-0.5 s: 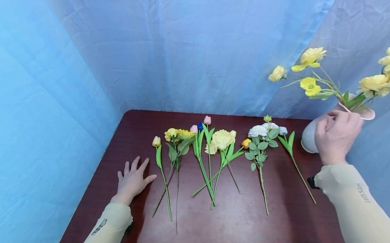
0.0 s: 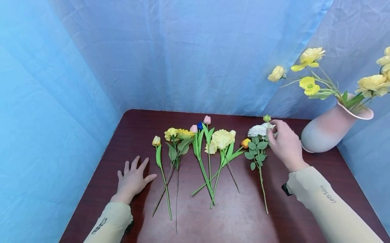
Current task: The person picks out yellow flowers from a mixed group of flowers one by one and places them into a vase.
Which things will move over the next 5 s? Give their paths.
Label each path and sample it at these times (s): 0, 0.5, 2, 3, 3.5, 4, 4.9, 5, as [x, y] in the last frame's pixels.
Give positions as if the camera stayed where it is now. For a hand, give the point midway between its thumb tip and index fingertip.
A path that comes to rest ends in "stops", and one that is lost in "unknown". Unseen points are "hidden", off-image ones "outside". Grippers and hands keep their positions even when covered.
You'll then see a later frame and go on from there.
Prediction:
large pale yellow poppy: [222, 142] [222, 142] [233, 133] [287, 111] [329, 91] [362, 78] [362, 89] [365, 94]
right hand: [271, 126] [236, 146] [251, 142] [313, 109] [339, 99] [365, 91] [362, 108] [365, 105]

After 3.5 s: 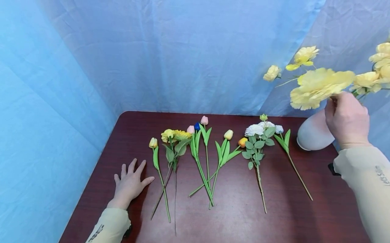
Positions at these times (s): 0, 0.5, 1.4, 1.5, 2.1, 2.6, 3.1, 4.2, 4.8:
large pale yellow poppy: [323, 89] [354, 76] [353, 88] [355, 94] [353, 102] stops
sunflower with broad leaves: [179, 148] [179, 148] [179, 148] [179, 148] [179, 148] [179, 148] [179, 149] [188, 148] [187, 148]
yellow carnation: [169, 138] [169, 138] [169, 138] [169, 138] [169, 138] [169, 138] [168, 141] [177, 148] [177, 148]
yellow tulip: [157, 164] [157, 164] [157, 164] [157, 164] [157, 164] [157, 164] [168, 162] [179, 165] [179, 165]
right hand: [334, 97] [358, 88] [356, 106] [359, 103] [360, 116] [334, 132] [312, 131] [211, 155] [196, 171]

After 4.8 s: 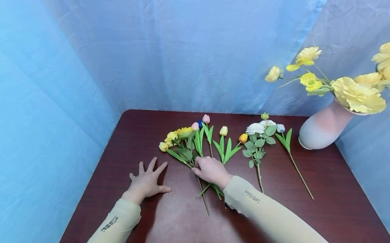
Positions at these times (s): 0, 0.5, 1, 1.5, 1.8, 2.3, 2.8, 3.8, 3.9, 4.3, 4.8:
sunflower with broad leaves: [188, 146] [186, 142] [195, 119] [238, 88] [269, 76] [323, 63] [372, 38] outside outside [386, 83] [384, 90]
left hand: [169, 175] [169, 175] [180, 175] [189, 185] [192, 186] [207, 185] [208, 177] [197, 167] [196, 169] [190, 172] [185, 174]
right hand: [197, 169] [198, 167] [205, 148] [247, 120] [284, 105] [333, 92] [362, 78] [377, 88] [374, 92] [365, 107] unknown

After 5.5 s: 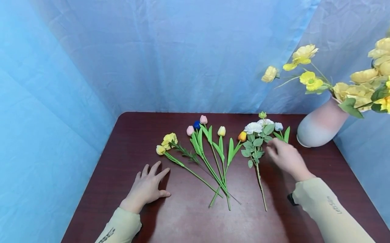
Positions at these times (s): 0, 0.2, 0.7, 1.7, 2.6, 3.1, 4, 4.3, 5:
yellow carnation: [177, 145] [177, 145] [177, 145] [177, 145] [194, 105] [204, 99] [241, 106] [240, 107] [257, 87]
right hand: [270, 145] [250, 151] [213, 161] [200, 165] [212, 135] [230, 124] [290, 103] [290, 102] [301, 93]

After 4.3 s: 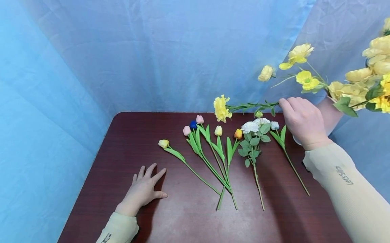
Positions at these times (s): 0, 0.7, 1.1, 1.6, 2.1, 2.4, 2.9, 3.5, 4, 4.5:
yellow carnation: [236, 107] [253, 86] [311, 50] [343, 42] [330, 70] [324, 78] stops
right hand: [286, 102] [297, 92] [330, 82] [349, 86] [344, 96] [342, 100] [330, 115] [247, 142] [225, 159] [227, 158]

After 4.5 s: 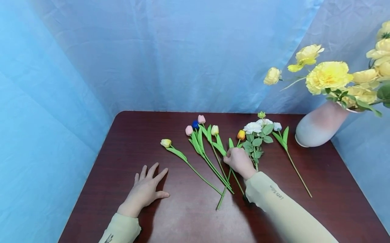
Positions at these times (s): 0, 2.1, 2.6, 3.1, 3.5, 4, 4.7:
cream yellow tulip: [222, 149] hidden [368, 78] [353, 83] stops

